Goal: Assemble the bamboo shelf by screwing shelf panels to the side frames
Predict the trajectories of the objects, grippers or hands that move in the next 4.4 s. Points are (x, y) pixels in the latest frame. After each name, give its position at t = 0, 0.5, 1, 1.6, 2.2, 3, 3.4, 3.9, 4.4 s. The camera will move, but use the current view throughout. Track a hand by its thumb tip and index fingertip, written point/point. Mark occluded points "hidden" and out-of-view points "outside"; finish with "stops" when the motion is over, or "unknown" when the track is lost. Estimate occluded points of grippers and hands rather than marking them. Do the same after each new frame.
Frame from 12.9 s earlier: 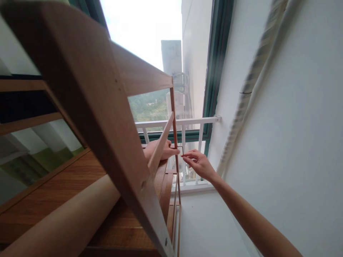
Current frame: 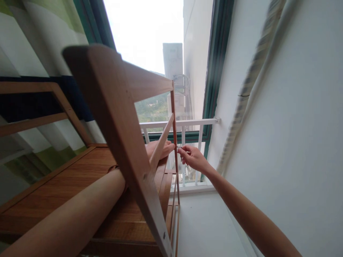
right hand: (178, 150)/(179, 155) (186, 146)/(184, 152) (192, 192)/(192, 201) (182, 253)/outside outside outside outside outside outside

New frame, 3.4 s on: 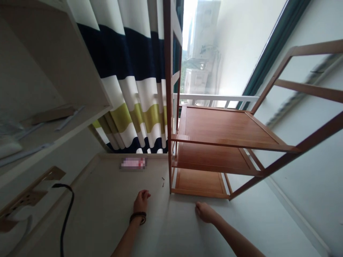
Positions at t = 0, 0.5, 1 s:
small metal screw: hidden (161, 182) (171, 190)
left hand: (148, 190)/(149, 192) (161, 179)/(161, 176) (173, 180)/(174, 177)
right hand: (197, 207)/(196, 211) (190, 193)/(191, 202) (197, 181)/(198, 188)

